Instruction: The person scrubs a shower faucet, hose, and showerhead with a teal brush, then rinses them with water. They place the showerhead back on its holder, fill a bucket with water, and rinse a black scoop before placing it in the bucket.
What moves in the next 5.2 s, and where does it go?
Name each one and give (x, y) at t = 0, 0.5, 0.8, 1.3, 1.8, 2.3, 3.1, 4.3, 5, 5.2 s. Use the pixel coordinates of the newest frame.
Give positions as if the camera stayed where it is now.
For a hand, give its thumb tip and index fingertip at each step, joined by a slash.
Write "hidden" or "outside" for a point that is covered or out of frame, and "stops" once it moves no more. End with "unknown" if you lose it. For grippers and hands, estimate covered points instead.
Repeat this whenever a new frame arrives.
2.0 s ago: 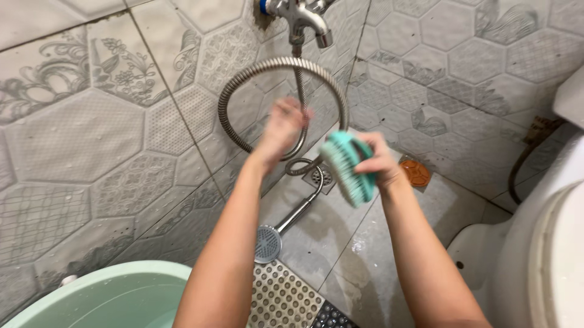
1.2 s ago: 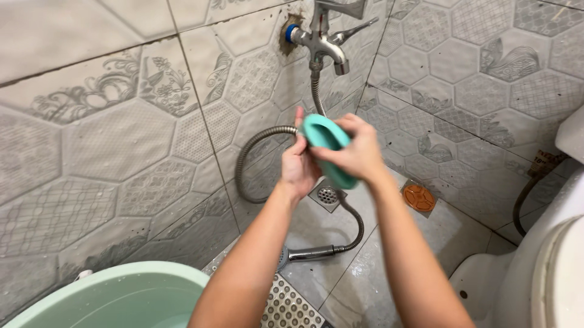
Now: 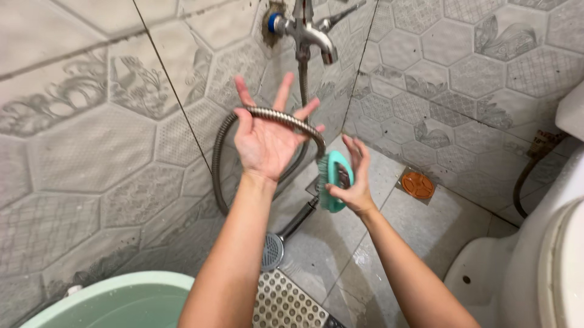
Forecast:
teal scrub brush: (334, 181) (321, 224) (358, 191) (375, 125) (333, 115) (323, 106) (320, 209) (331, 145) (350, 148) (337, 140)
chrome showerhead with metal hose: (292, 227) (279, 253) (303, 238) (344, 182) (314, 205) (310, 191) (300, 170) (297, 165) (299, 168) (301, 170)
left hand: (231, 104)/(241, 74) (216, 110)/(221, 87) (243, 116)/(270, 119) (347, 164)/(352, 154) (292, 118)/(323, 112) (277, 119)/(315, 107) (242, 111)/(287, 86) (293, 125)/(307, 146) (296, 128)/(308, 151) (298, 129)/(309, 153)
right hand: (327, 188)/(343, 148) (326, 229)/(302, 202) (369, 191)/(337, 167) (385, 113)/(364, 96) (321, 104)/(338, 93) (307, 99)/(327, 80) (321, 222)/(297, 190) (320, 148)/(337, 121) (332, 144)/(356, 117) (326, 147)/(349, 120)

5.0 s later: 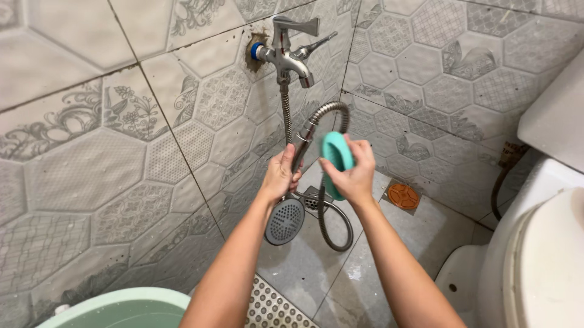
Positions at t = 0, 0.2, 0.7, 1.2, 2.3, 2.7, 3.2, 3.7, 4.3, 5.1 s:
teal scrub brush: (336, 162) (324, 155) (336, 167) (317, 138) (347, 160) (354, 145) (353, 160) (338, 152) (299, 130) (325, 137)
chrome showerhead with metal hose: (290, 182) (292, 184) (290, 175) (280, 168) (282, 155) (296, 169) (302, 166) (297, 164) (275, 179) (274, 174)
left hand: (286, 144)/(299, 166) (288, 146)/(300, 168) (298, 149)/(303, 155) (309, 158)/(299, 148) (298, 157)/(280, 146) (318, 169)/(300, 163) (320, 167)/(308, 158) (312, 162)/(301, 141) (302, 166)/(300, 145) (299, 158)/(290, 140)
right hand: (320, 159)/(340, 134) (314, 162)/(334, 137) (319, 169)/(342, 143) (306, 149)/(330, 118) (336, 149)/(345, 134) (379, 121)/(345, 111) (345, 147)/(343, 129) (322, 143)/(337, 122) (296, 146)/(306, 113) (312, 149)/(330, 117)

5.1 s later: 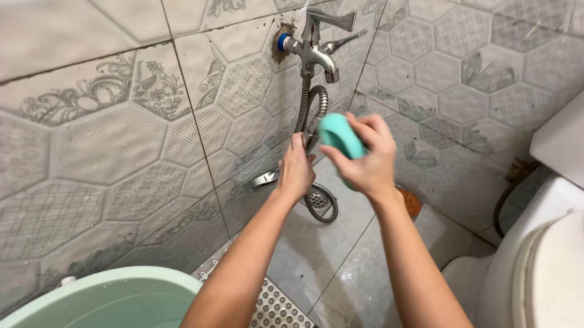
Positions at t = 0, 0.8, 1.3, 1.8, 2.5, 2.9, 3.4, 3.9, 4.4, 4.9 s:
teal scrub brush: (341, 141) (323, 149) (327, 152) (340, 133) (359, 162) (347, 156) (329, 156) (330, 161) (332, 164) (336, 170)
chrome showerhead with metal hose: (283, 173) (282, 173) (281, 177) (289, 180) (308, 169) (311, 172) (295, 191) (297, 195) (293, 194) (299, 196)
left hand: (309, 160)/(302, 141) (309, 174)/(315, 145) (308, 177)/(310, 146) (313, 178)/(317, 147) (320, 169)/(318, 144) (322, 179)/(323, 154) (311, 175)/(310, 170) (307, 174)/(311, 163) (305, 174)/(308, 165) (312, 177)/(318, 149)
right hand: (327, 152)/(349, 122) (311, 159)/(331, 128) (318, 165)/(331, 132) (330, 148)/(351, 116) (346, 167)/(366, 146) (341, 168)/(353, 144) (323, 172)/(337, 142) (320, 172)/(334, 146) (324, 171)/(336, 147) (329, 150)/(333, 147)

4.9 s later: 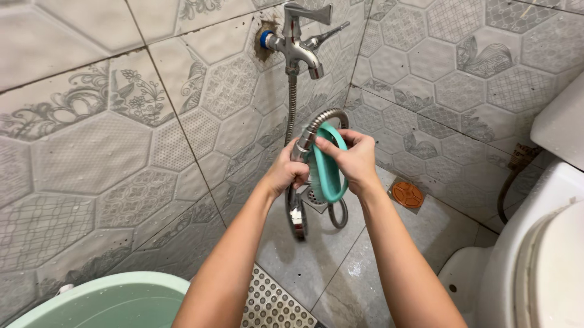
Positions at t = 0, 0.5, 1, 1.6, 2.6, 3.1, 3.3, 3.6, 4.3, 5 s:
teal scrub brush: (328, 164) (329, 170) (329, 144) (330, 139) (295, 137) (301, 178) (304, 182) (354, 211) (343, 192) (351, 164)
chrome showerhead with metal hose: (292, 191) (287, 182) (285, 186) (283, 191) (269, 170) (281, 165) (276, 158) (295, 173) (290, 157) (293, 175)
left hand: (304, 172)/(309, 143) (305, 171)/(304, 140) (307, 175)/(309, 144) (305, 174)/(301, 138) (290, 143)/(277, 131) (290, 123)/(279, 125) (271, 120)/(269, 129) (282, 125)/(273, 132) (307, 148)/(303, 148) (275, 157)/(303, 166)
right hand: (319, 143)/(324, 140) (329, 137)/(329, 144) (340, 121)/(339, 124) (343, 117)/(343, 116) (290, 148)/(296, 126) (297, 156)/(310, 144) (296, 186)/(311, 170) (366, 196)/(365, 194) (355, 176)/(336, 172) (364, 143)/(342, 142)

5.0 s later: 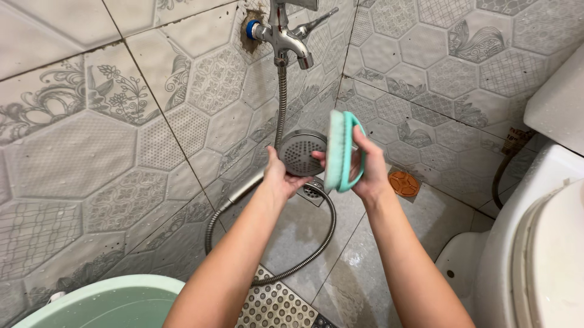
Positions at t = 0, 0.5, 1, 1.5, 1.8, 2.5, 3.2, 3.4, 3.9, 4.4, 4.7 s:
teal scrub brush: (342, 151) (323, 185) (340, 155) (337, 171) (331, 161) (334, 167) (329, 144) (315, 154) (330, 131) (335, 142) (329, 152)
chrome showerhead with metal hose: (285, 165) (280, 164) (291, 179) (286, 181) (287, 182) (289, 182) (287, 180) (288, 185) (290, 184) (286, 178) (281, 170)
left hand: (267, 147)/(295, 155) (277, 147)/(295, 149) (280, 138)/(294, 154) (279, 141)/(299, 167) (274, 140)/(301, 166) (283, 139)/(303, 164) (284, 137)/(302, 166) (286, 139)/(310, 165) (291, 135)/(305, 164) (283, 130)/(297, 159) (272, 125)/(293, 151)
right hand: (355, 129)/(333, 129) (327, 199)/(311, 156) (345, 138)/(332, 132) (329, 162)/(345, 147) (316, 151)/(330, 139) (322, 153)/(335, 140) (314, 148)/(332, 131) (311, 152)/(327, 130) (314, 135)/(329, 112) (320, 141)/(336, 122) (319, 150)/(335, 132)

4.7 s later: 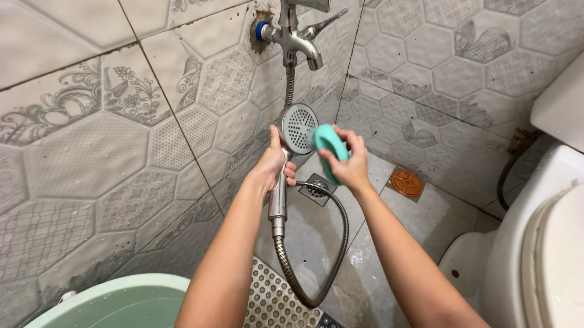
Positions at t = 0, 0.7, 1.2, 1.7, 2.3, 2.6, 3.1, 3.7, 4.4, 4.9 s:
teal scrub brush: (329, 152) (321, 147) (324, 133) (307, 137) (325, 138) (337, 142) (343, 152) (312, 148) (369, 205) (355, 262)
chrome showerhead with metal hose: (282, 171) (282, 178) (280, 180) (277, 182) (276, 181) (276, 183) (279, 179) (279, 189) (273, 173) (274, 176)
left hand: (272, 126)/(293, 151) (281, 127)/(292, 154) (282, 129)/(293, 157) (282, 127)/(298, 153) (276, 131)/(294, 156) (276, 132)/(293, 159) (276, 132)/(298, 156) (285, 135)/(296, 164) (292, 134)/(287, 147) (281, 125)/(291, 151)
right hand: (320, 150)/(336, 131) (315, 150)/(334, 133) (312, 127)/(326, 111) (306, 143)/(323, 124) (310, 134)/(327, 118) (324, 139)/(341, 121) (323, 149)/(341, 135) (304, 149)/(318, 131) (355, 201)/(373, 188) (338, 27)/(348, 5)

